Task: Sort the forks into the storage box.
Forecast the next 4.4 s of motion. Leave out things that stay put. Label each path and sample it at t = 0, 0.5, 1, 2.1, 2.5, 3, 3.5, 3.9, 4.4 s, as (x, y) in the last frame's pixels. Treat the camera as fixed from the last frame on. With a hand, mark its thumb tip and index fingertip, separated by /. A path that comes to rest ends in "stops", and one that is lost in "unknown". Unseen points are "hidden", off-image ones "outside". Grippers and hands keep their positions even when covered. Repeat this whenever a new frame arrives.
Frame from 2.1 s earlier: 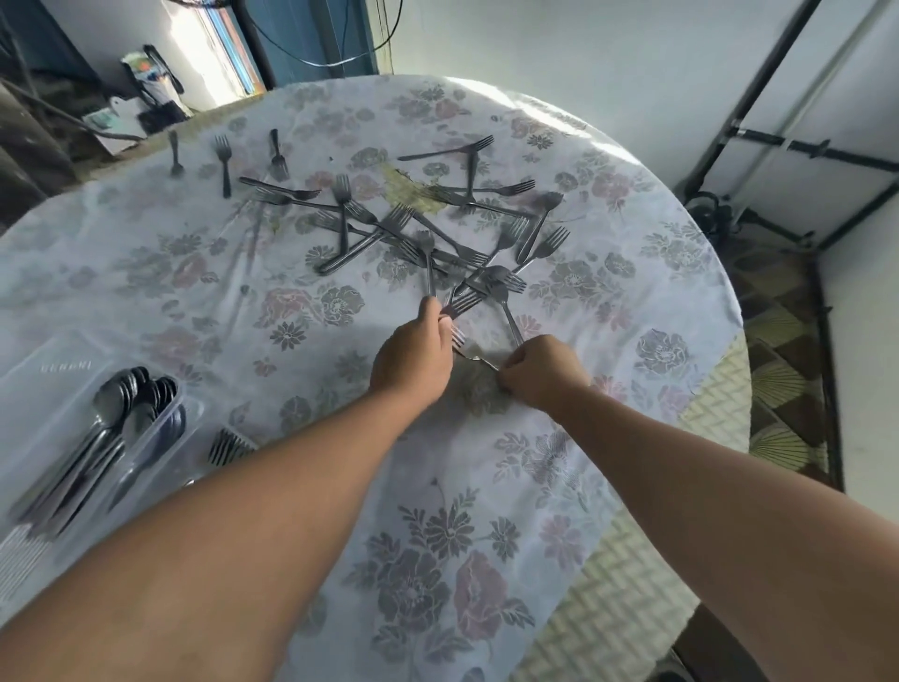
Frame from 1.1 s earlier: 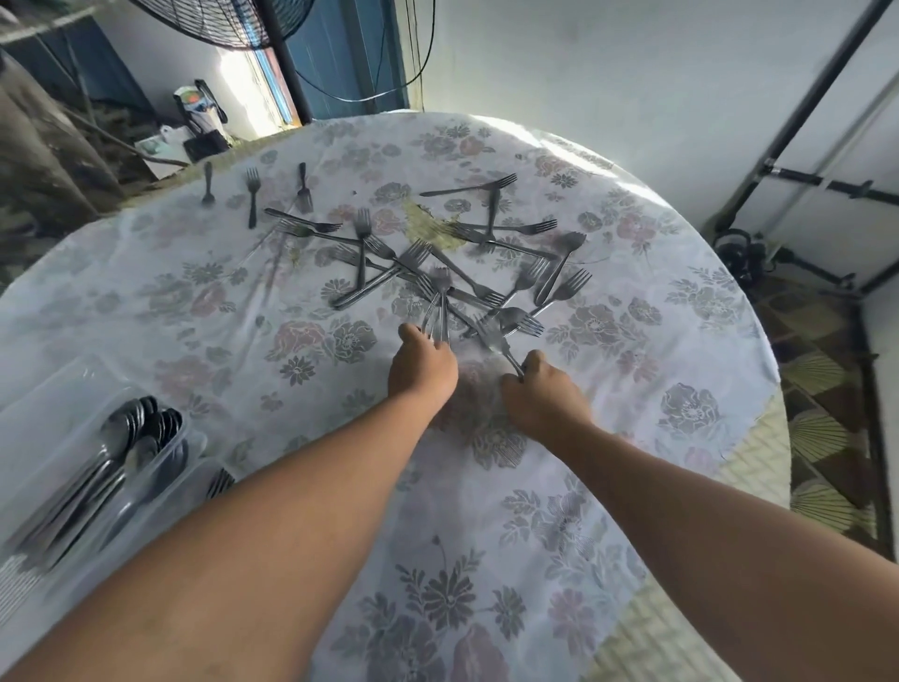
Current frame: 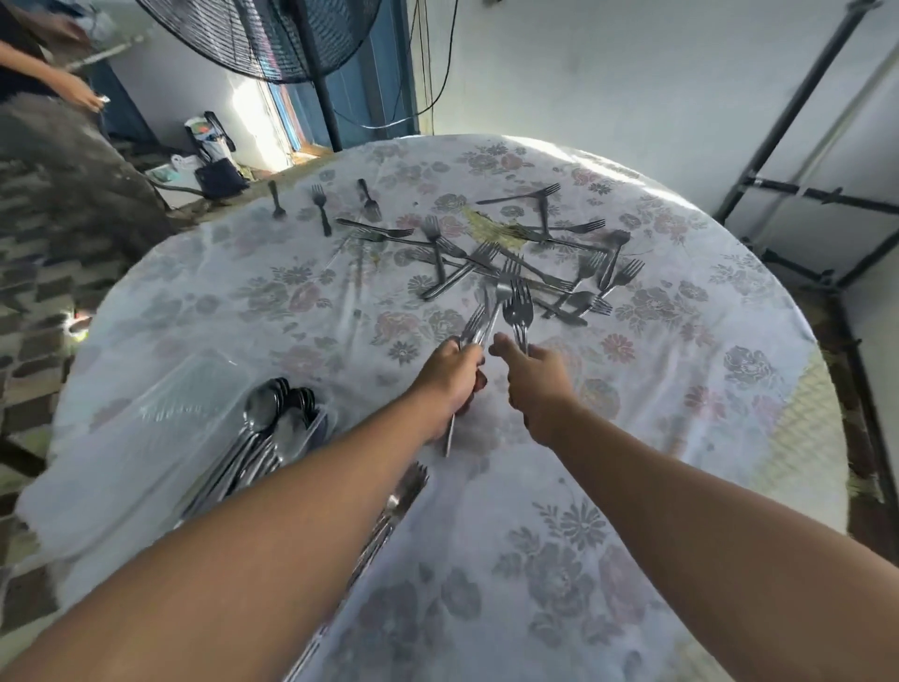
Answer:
bunch of steel forks: (468, 352) (409, 399) (341, 448) (339, 458) (337, 472) (341, 502) hidden hidden hidden
bunch of steel forks: (517, 318) (475, 381) (426, 424) (369, 489) (360, 517) (350, 510) hidden hidden hidden
left hand: (475, 354)/(476, 361) (409, 417)/(414, 432) (375, 470)/(363, 466) (324, 454)/(321, 435) (340, 474)/(321, 495) (342, 501)/(355, 449) (308, 510)/(359, 466) (329, 518)/(366, 489) (334, 528)/(357, 483)
right hand: (499, 333)/(491, 356) (442, 394)/(443, 412) (394, 435)/(396, 458) (363, 515)/(354, 519) (356, 524)/(349, 515) (351, 538)/(349, 519) (336, 532)/(334, 517) (345, 535)/(368, 511) (360, 534)/(375, 472)

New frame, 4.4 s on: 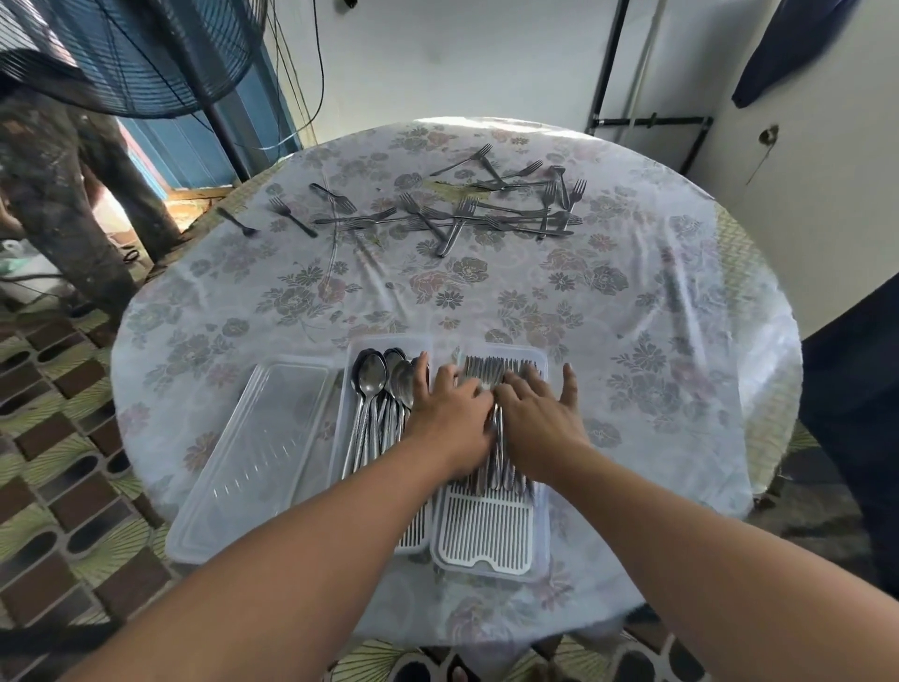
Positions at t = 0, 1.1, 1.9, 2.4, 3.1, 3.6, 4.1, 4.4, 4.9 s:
steel fork: (237, 222) (237, 222) (237, 222) (236, 222) (261, 197) (300, 191) (326, 179) (342, 179) (347, 197)
steel fork: (294, 218) (294, 218) (294, 218) (294, 218) (292, 219) (309, 219) (317, 227) (325, 220) (349, 215)
steel fork: (333, 198) (333, 198) (333, 198) (333, 198) (333, 198) (337, 195) (338, 178) (356, 178) (360, 198)
left hand: (501, 418)/(493, 387) (171, 324)/(176, 333) (222, 232)/(230, 240) (227, 227)/(241, 226) (252, 199)/(250, 197) (317, 190)/(328, 194) (317, 179)/(319, 180) (334, 188)/(332, 193) (349, 210)/(334, 210)
right hand: (516, 420)/(499, 377) (201, 327)/(214, 335) (240, 237)/(249, 244) (257, 221)/(281, 216) (288, 231)/(308, 223) (292, 244)/(305, 228) (315, 228)/(320, 235) (321, 226)/(318, 226) (339, 223)/(344, 225)

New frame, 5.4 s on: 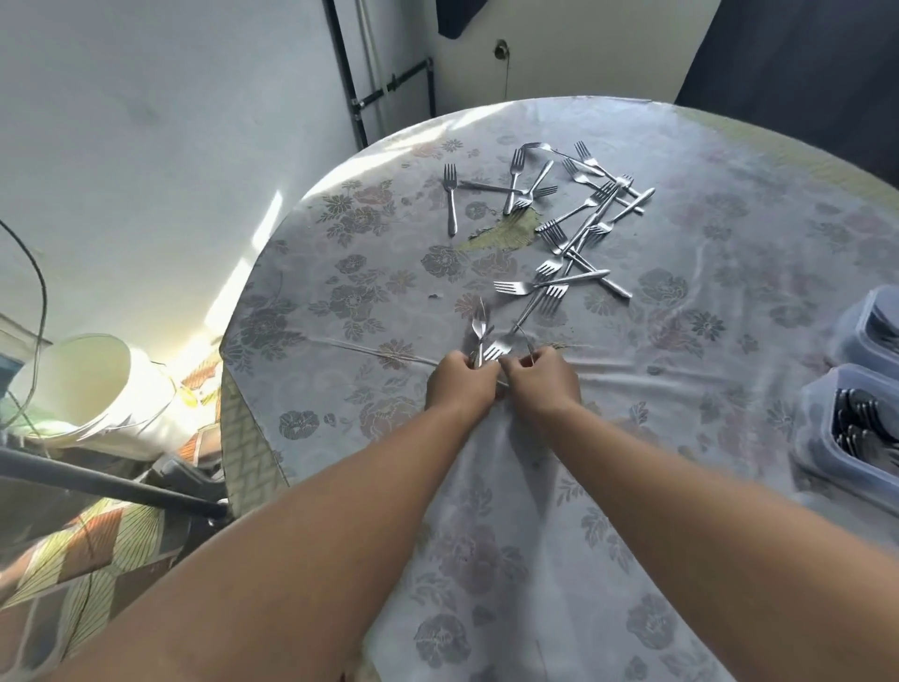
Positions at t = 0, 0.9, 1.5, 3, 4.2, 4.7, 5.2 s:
steel fork: (475, 352) (631, 395) (788, 354) outside outside outside hidden
steel fork: (530, 352) (613, 342) (732, 335) (818, 362) (868, 351) (837, 359) hidden
steel fork: (479, 342) (596, 365) (719, 329) outside outside outside hidden
steel fork: (480, 345) (588, 391) (713, 370) outside outside outside hidden
left hand: (494, 363)/(483, 377) (613, 368)/(629, 381) (730, 342)/(739, 348) outside outside outside outside
right hand: (505, 351)/(521, 366) (612, 344)/(615, 366) (778, 342)/(766, 357) outside outside outside outside

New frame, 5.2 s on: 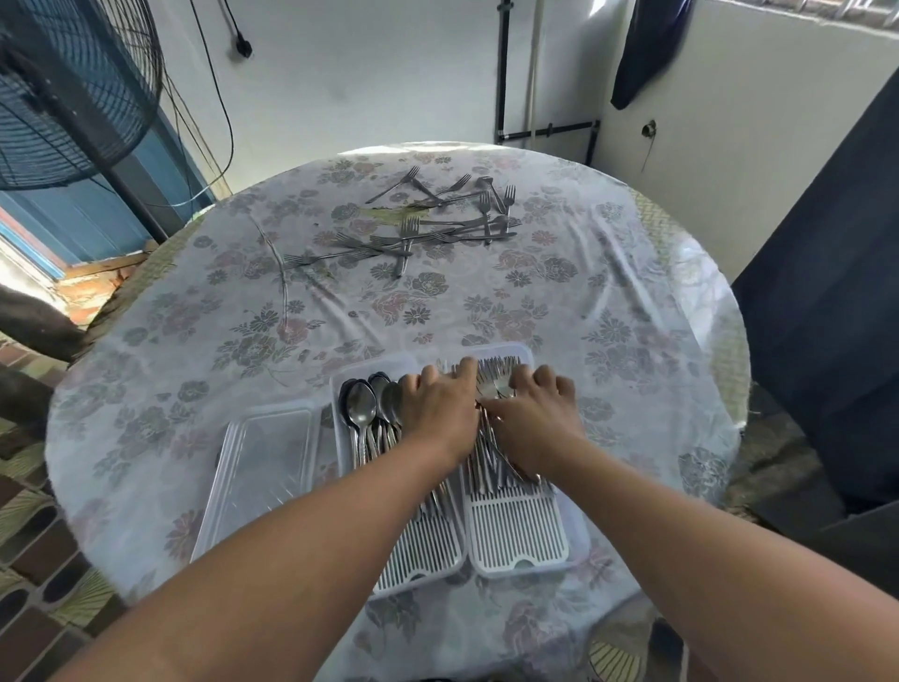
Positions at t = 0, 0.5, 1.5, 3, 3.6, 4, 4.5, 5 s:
steel fork: hidden hidden hidden (478, 230) (478, 230) (485, 231) (491, 260) (476, 220)
steel fork: hidden hidden hidden hidden (485, 211) (492, 220) (506, 186) (535, 213)
left hand: (479, 398)/(471, 358) (478, 432)/(477, 405) (477, 408)/(478, 386) (529, 241)/(530, 248) (518, 231)/(509, 230) (509, 238)/(501, 245) (497, 261)/(487, 268) (489, 232)/(486, 235)
right hand: (496, 415)/(480, 398) (485, 412)/(478, 406) (489, 401)/(487, 382) (552, 237)/(546, 239) (516, 216)/(501, 217) (516, 225)/(508, 226) (512, 171)/(513, 174) (516, 187)/(515, 192)

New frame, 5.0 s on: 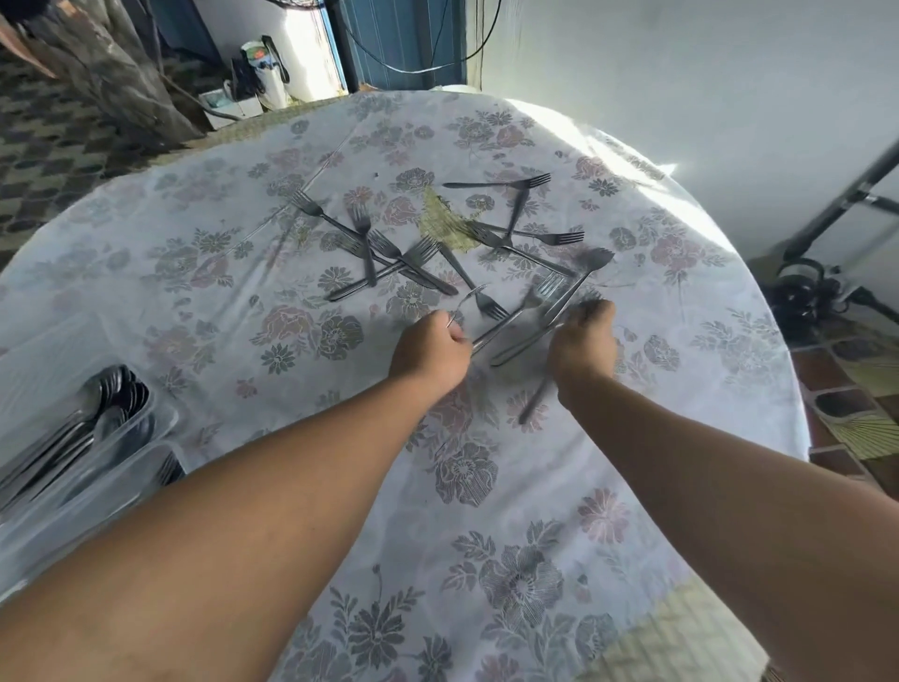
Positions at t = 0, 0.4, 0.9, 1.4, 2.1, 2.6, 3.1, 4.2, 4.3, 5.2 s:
steel fork: (458, 309) (473, 354) (438, 368) (427, 379) (280, 374) (116, 447) (65, 546) hidden hidden hidden
steel fork: (514, 314) (497, 330) (450, 383) (442, 368) (333, 377) (198, 432) (138, 529) hidden hidden hidden
steel fork: (555, 368) (559, 383) (549, 382) (552, 396) (369, 445) (167, 555) (55, 656) hidden hidden hidden
steel fork: (534, 339) (534, 339) (534, 336) (509, 352) (336, 376) (115, 471) (20, 583) hidden hidden hidden
left hand: (459, 338)/(457, 338) (457, 360)/(455, 365) (439, 396)/(421, 400) (449, 401)/(430, 406) (302, 402)/(295, 405) (136, 488)/(128, 487) (70, 540)/(79, 531) (100, 518)/(127, 456) (100, 519)/(141, 498) (107, 465)/(114, 475)
right hand: (582, 309)/(578, 313) (544, 339)/(569, 331) (521, 333)/(558, 330) (530, 364)/(540, 378) (359, 384)/(358, 395) (177, 463)/(184, 480) (98, 545)/(82, 570) (128, 530)/(157, 522) (130, 533)/(162, 528) (174, 472)/(191, 477)

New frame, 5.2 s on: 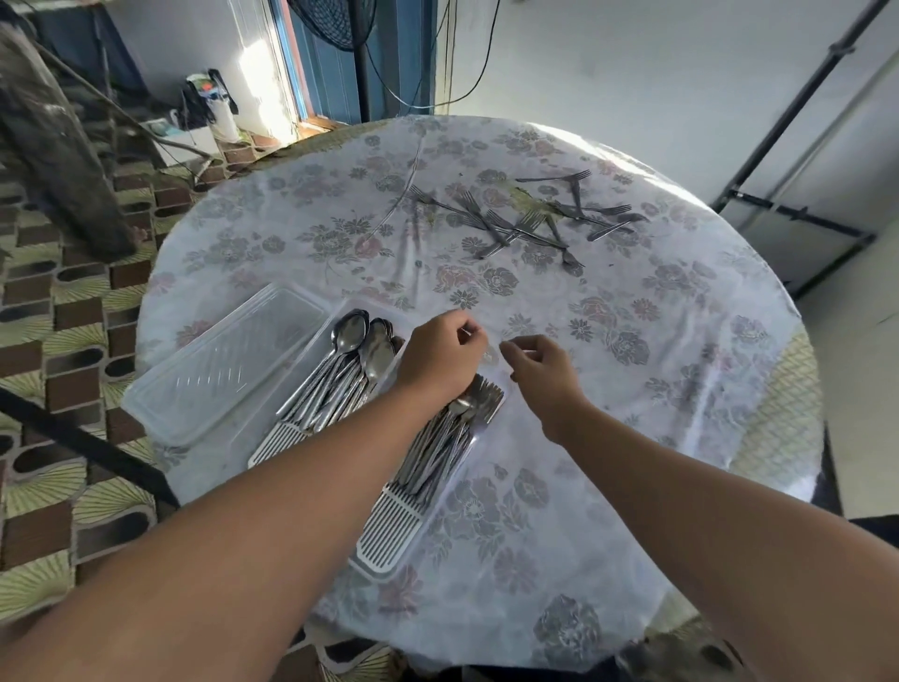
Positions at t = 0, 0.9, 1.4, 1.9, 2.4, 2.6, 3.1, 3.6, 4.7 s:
steel fork: (617, 226) (617, 226) (617, 226) (617, 226) (614, 228) (613, 240) (575, 221) (565, 252) (514, 255)
steel fork: (600, 208) (600, 208) (600, 208) (600, 208) (592, 209) (611, 194) (627, 232) (616, 231) (547, 286)
steel fork: (597, 219) (597, 219) (597, 219) (597, 219) (597, 219) (597, 219) (597, 219) (590, 222) (545, 259)
steel fork: (562, 246) (562, 246) (562, 246) (562, 246) (562, 246) (562, 246) (556, 245) (553, 252) (505, 249)
left hand: (481, 331)/(480, 340) (620, 278)/(616, 283) (621, 268)/(619, 273) (628, 230)/(629, 233) (611, 233)/(605, 229) (606, 235)/(607, 235) (576, 227)/(572, 235) (567, 256)/(559, 263) (534, 254)/(537, 266)
right hand: (504, 341)/(506, 348) (632, 286)/(628, 294) (634, 267)/(630, 269) (639, 216)/(632, 204) (627, 207)/(619, 213) (639, 181)/(634, 189) (609, 192)/(612, 186) (603, 227)/(608, 232) (543, 272)/(555, 291)

